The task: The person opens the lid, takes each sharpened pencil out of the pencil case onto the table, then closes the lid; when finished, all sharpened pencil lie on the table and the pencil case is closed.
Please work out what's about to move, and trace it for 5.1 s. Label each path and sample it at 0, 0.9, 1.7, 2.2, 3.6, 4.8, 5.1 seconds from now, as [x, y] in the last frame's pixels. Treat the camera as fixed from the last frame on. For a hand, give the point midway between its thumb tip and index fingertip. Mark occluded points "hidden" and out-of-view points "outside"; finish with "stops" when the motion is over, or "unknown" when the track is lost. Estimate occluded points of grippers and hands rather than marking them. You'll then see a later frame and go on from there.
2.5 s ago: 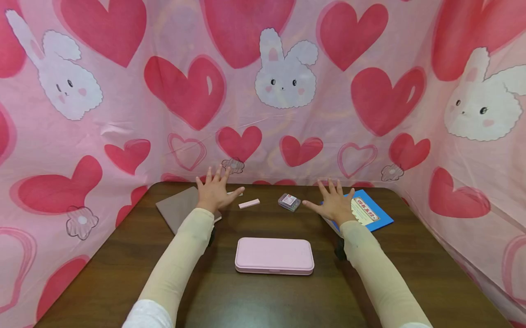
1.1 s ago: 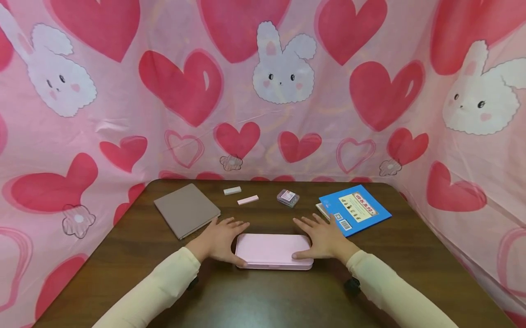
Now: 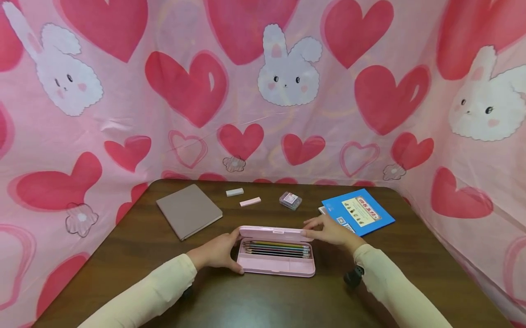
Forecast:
teal pencil: [278, 249] [278, 249] [278, 249] [277, 251] [313, 238] [347, 246] [347, 246]
right hand: [301, 236] [305, 212] [302, 259] [302, 261] [342, 243] [375, 255] [374, 255]

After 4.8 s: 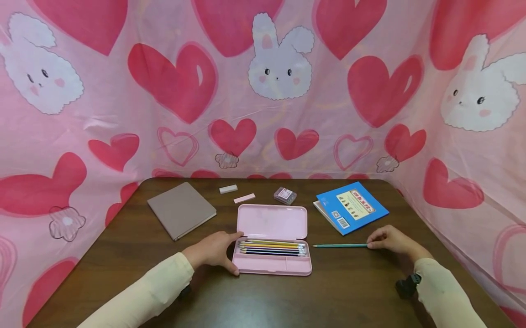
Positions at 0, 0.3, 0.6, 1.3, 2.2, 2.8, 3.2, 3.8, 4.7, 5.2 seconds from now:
teal pencil: [344, 245] [344, 246] [356, 248] stops
dark blue pencil: [273, 249] [273, 249] [273, 249] [273, 249] [273, 249] [274, 249] [273, 249] [278, 246] [315, 240] [336, 243]
right hand: [370, 248] [369, 248] [360, 243] [325, 244] [301, 256] [299, 257] [299, 257] [307, 245] [342, 242] [367, 245]

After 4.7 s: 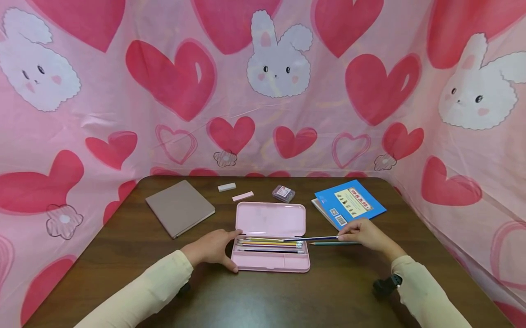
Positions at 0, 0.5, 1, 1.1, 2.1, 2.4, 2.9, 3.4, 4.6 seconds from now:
dark blue pencil: [313, 238] [333, 240] [340, 247] [340, 247] [335, 246] stops
right hand: [340, 240] [364, 243] [370, 249] [370, 250] [334, 236] [313, 236] [297, 243] [295, 250] [305, 243]

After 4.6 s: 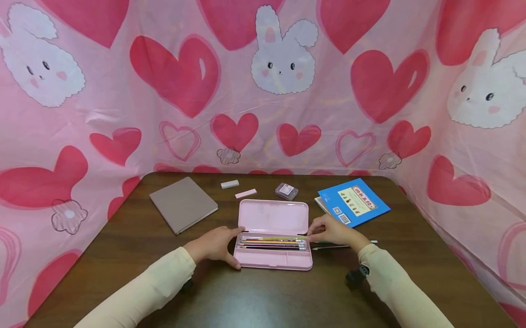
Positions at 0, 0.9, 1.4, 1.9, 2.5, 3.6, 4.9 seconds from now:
olive gold pencil: [279, 239] [327, 242] [341, 250] stops
yellow pencil: [274, 241] [274, 241] [274, 241] [274, 241] [274, 241] [274, 242] [309, 236]
right hand: [308, 241] [355, 246] [365, 254] [363, 251] [334, 243] [302, 251] [338, 236]

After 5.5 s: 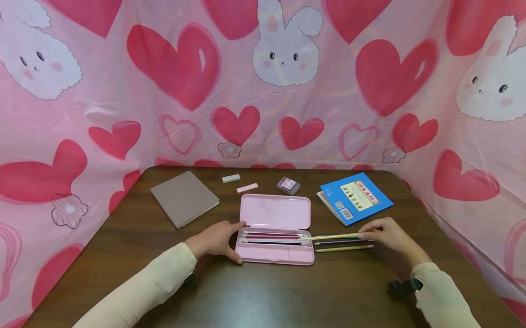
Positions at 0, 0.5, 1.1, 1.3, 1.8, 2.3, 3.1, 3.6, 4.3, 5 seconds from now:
yellow pencil: [331, 237] [349, 248] [352, 254] [348, 261] stops
black pencil: [275, 243] [275, 243] [275, 243] [275, 243] [275, 243] [275, 243] [275, 243] [275, 241] [284, 235] [312, 233]
right hand: [362, 237] [382, 248] [381, 254] [377, 251] [358, 243] [338, 236] [305, 241] [303, 247] [312, 235] [342, 236]

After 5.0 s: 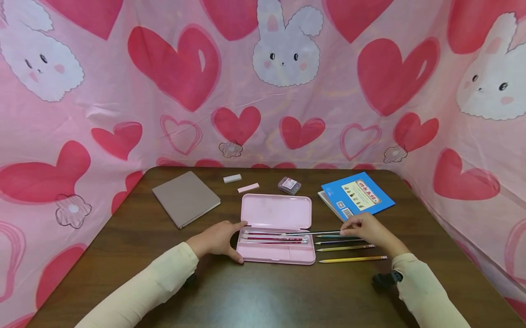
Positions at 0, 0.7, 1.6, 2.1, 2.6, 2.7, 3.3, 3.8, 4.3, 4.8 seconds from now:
black pencil: [313, 232] [345, 247] [352, 266] [346, 265] stops
red pencil: [276, 240] [276, 240] [276, 240] [276, 240] [276, 240] [276, 240] [276, 240] [276, 239] [282, 237] [305, 237]
right hand: [343, 235] [376, 250] [387, 266] [369, 250] [341, 237] [335, 238] [306, 242] [304, 245] [312, 237] [336, 240]

